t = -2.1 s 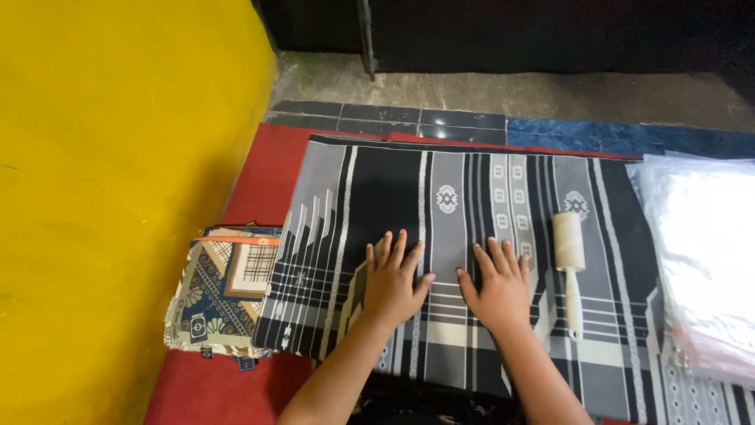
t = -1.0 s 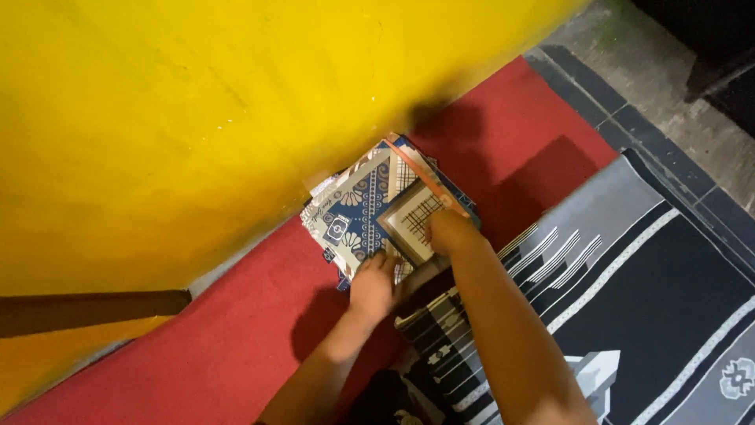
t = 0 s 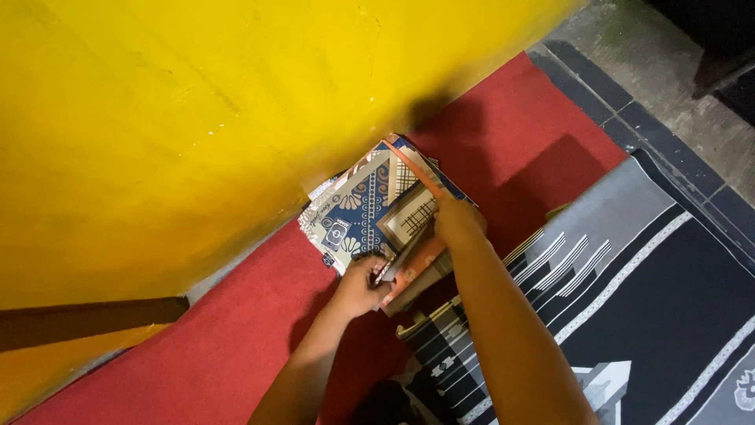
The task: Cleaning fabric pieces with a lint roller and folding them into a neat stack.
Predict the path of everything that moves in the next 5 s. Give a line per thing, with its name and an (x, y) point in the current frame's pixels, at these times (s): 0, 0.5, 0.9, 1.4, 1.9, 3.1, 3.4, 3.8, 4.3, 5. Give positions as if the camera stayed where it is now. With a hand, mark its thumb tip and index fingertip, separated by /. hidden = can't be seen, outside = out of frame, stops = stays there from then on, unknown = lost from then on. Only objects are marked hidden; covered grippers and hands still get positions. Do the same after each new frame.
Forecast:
blue and taupe patterned scarf: (375, 213) (395, 221) (427, 251) outside outside outside outside outside outside outside
left hand: (391, 291)/(388, 272) (389, 287)/(389, 282) (396, 287)/(398, 282) outside outside outside/(664, 391) (656, 396)/(669, 363) (659, 334)/(672, 342) (669, 343)/(692, 345) (728, 383)/outside
right hand: (439, 216)/(438, 215) (462, 222)/(453, 217) (492, 227)/(485, 218) outside (716, 419)/(729, 400) outside outside outside outside outside

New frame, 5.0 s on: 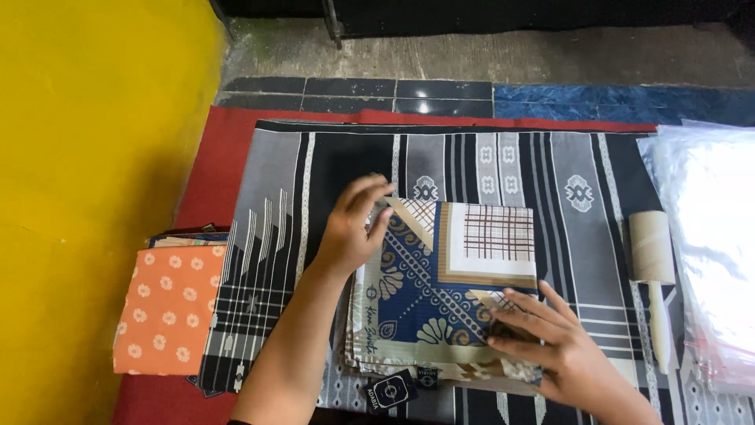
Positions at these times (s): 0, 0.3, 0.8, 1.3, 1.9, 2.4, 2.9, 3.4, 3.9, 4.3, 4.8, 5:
blue and taupe patterned scarf: (442, 290) (443, 291) (446, 292) (444, 293) (446, 291) (447, 285) (447, 246) (446, 247) (450, 247) stops
left hand: (391, 208)/(390, 185) (352, 183)/(386, 186) (377, 237)/(364, 177) (380, 242)/(373, 184) (382, 213)/(377, 176) (375, 203)/(382, 174) (420, 272)/(414, 237) (400, 165)/(386, 158) (400, 133)/(370, 101) (400, 135)/(389, 92) (407, 273)/(389, 225) (376, 316)/(358, 298)
right hand: (518, 367)/(490, 347) (504, 222)/(519, 245) (512, 241)/(516, 220) (512, 244)/(533, 205) (523, 230)/(530, 204) (542, 194)/(548, 164) (464, 290)/(469, 245) (499, 161)/(511, 159) (521, 141)/(527, 111) (510, 149)/(526, 111) (460, 265)/(467, 220) (512, 323)/(544, 279)

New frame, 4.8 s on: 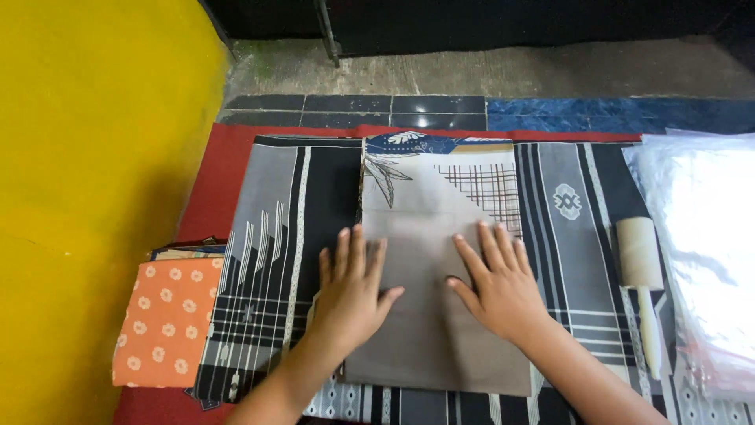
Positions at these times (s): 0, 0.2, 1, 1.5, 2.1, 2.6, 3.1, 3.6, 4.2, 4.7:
white lint roller: (641, 272) (641, 272) (641, 272) (641, 272) (641, 272) (641, 272) (641, 272) (641, 272) (549, 273) (495, 273)
left hand: (399, 290)/(381, 242) (368, 333)/(350, 315) (361, 351)/(377, 328) (361, 349)/(378, 336) (344, 354)/(358, 351) (351, 373)/(364, 367) (443, 344)/(428, 293) (459, 366)/(471, 332) outside/(532, 403) (409, 225)/(415, 208)
right hand: (451, 282)/(457, 237) (503, 340)/(534, 296) (515, 358)/(540, 315) (506, 349)/(506, 312) (522, 372)/(517, 359) (514, 388)/(521, 381) (438, 353)/(441, 299) (566, 333)/(577, 313) (582, 315)/(580, 292) (534, 293)/(530, 280)

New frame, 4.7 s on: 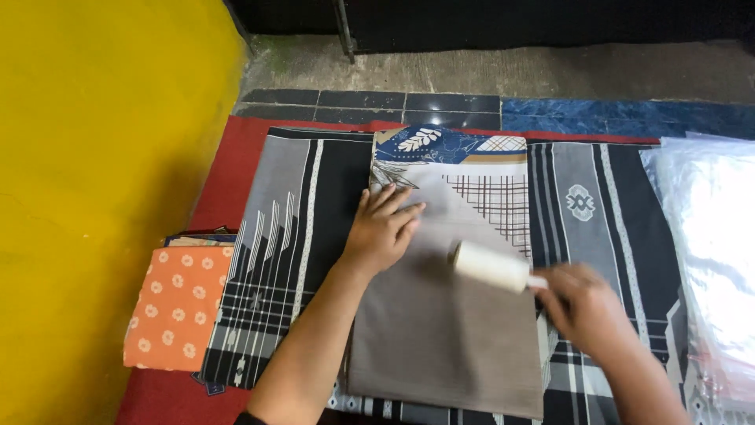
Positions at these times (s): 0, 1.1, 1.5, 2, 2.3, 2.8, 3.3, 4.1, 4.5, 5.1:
white lint roller: (501, 270) (515, 409) (509, 291) (443, 348) (441, 388) (440, 303) (404, 269) (400, 330) (388, 287) (387, 327)
left hand: (416, 221)/(422, 204) (406, 224)/(402, 200) (392, 218)/(393, 196) (381, 213)/(379, 193) (371, 210)/(373, 194) (378, 211)/(381, 197) (365, 208)/(372, 189) (371, 212)/(381, 198) (375, 209)/(377, 196) (372, 210)/(371, 195)
right hand: (540, 291)/(537, 278) (558, 419)/(549, 413) (553, 318)/(553, 306) (498, 367)/(480, 350) (501, 396)/(476, 384) (489, 330)/(473, 311) (454, 287)/(440, 275) (454, 338)/(436, 336) (440, 317)/(418, 299) (447, 333)/(419, 329)

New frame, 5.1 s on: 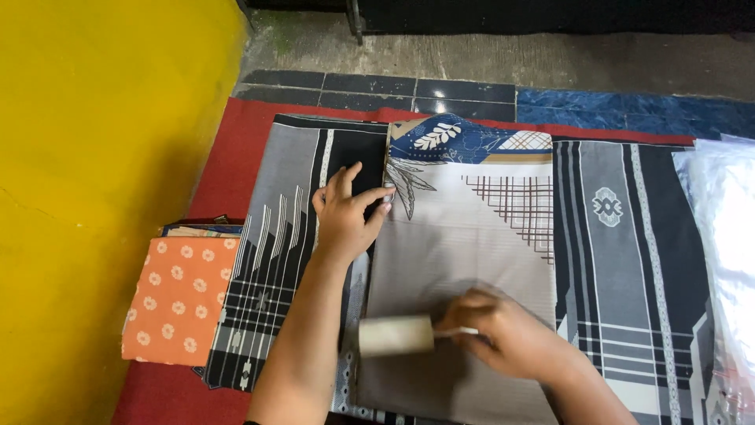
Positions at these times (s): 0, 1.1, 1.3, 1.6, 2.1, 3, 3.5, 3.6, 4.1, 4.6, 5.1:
white lint roller: (407, 335) (410, 275) (425, 250) (402, 303) (442, 237) (425, 267) (451, 255) (455, 252) (421, 284) (409, 369) (402, 387)
left hand: (388, 205)/(388, 189) (386, 205)/(388, 189) (388, 204)/(388, 188) (388, 206)/(388, 190) (385, 205)/(388, 188) (386, 204)/(395, 196) (408, 216)/(417, 199) stops
right hand: (467, 340)/(437, 335) (457, 301)/(442, 285) (467, 282)/(458, 266) (457, 321)/(433, 310) (480, 271)/(474, 254) (471, 299)/(456, 279) (494, 288)/(487, 268) (496, 288)/(487, 267) (468, 307)/(456, 293) (468, 366)/(439, 365) (458, 396)/(439, 383)

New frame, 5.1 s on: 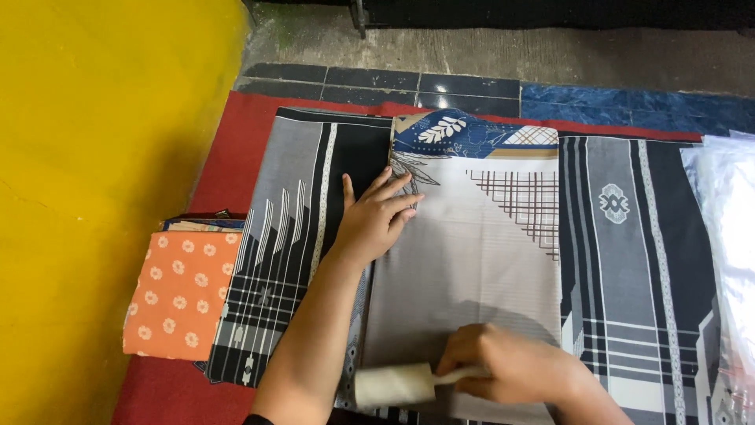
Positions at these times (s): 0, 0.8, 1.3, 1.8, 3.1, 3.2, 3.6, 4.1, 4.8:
white lint roller: (406, 384) (404, 351) (406, 381) (414, 379) (424, 417) (425, 380) (423, 347) (471, 259) (489, 257)
right hand: (463, 393)/(444, 381) (463, 360)/(440, 354) (462, 378)/(448, 377) (472, 376)/(448, 373) (477, 413)/(460, 408) (486, 382)/(460, 374) (482, 370)/(458, 357) (509, 303)/(502, 282) (529, 304)/(522, 282)

